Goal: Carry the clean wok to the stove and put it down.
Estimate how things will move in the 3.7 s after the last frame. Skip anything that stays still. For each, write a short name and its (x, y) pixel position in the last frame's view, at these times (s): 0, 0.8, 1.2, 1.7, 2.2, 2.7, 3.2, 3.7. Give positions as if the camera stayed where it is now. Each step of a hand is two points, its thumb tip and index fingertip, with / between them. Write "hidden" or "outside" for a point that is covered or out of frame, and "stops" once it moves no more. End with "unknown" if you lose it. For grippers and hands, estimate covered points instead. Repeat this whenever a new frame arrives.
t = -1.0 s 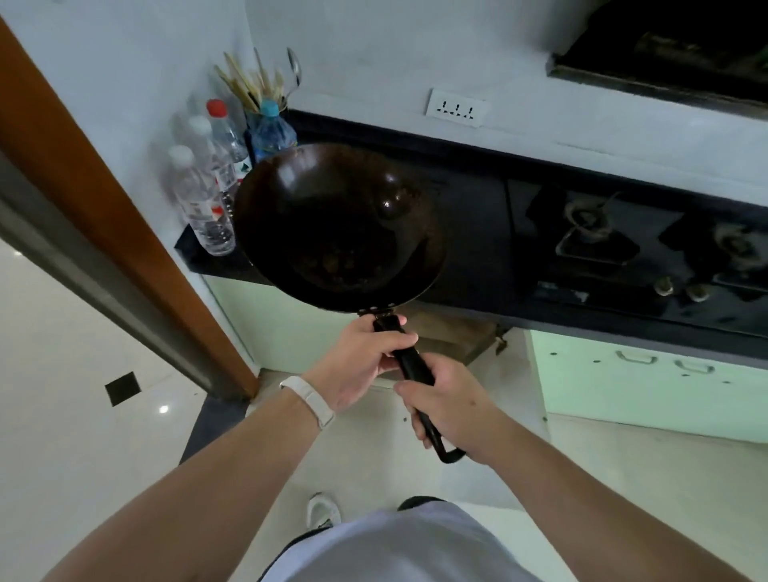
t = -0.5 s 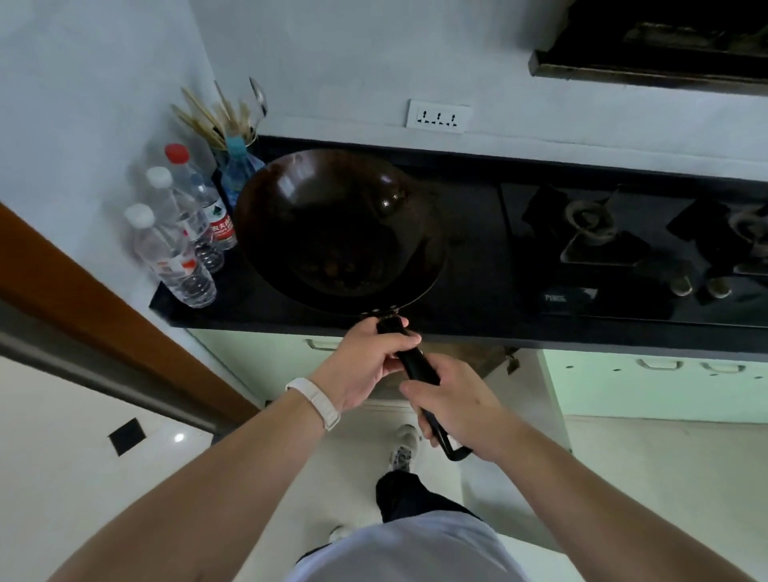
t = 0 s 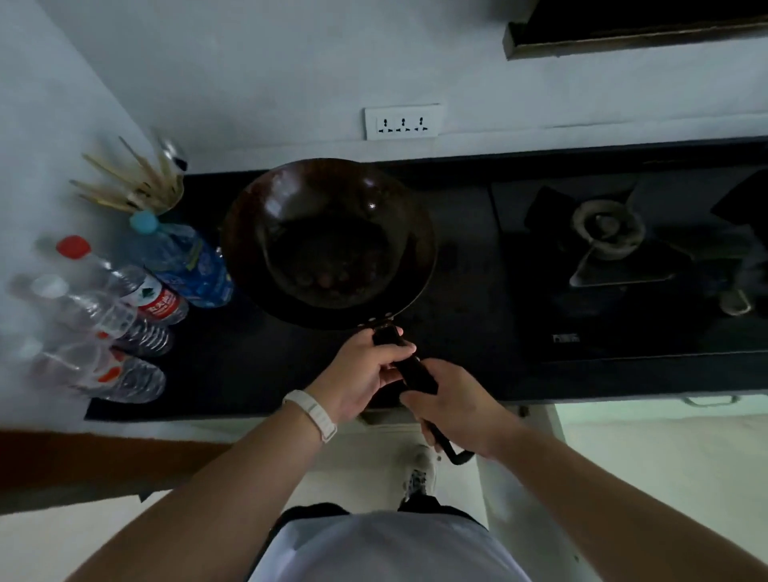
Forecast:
dark wok with black handle: (330, 245) (409, 206) (412, 201) (414, 200) (411, 204) (410, 203) (406, 208) (395, 207)
left hand: (410, 348)/(407, 333) (433, 307)/(439, 298) (426, 300)/(434, 292) (417, 301)/(426, 293) (398, 300)/(418, 311) (328, 302)/(332, 290) (278, 273)/(280, 261) (270, 264)/(275, 250)
right hand: (404, 396)/(407, 395) (416, 337)/(420, 333) (409, 328)/(412, 322) (389, 325)/(398, 324) (399, 320)/(400, 306) (335, 305)/(351, 289) (300, 274)/(318, 252) (294, 265)/(316, 244)

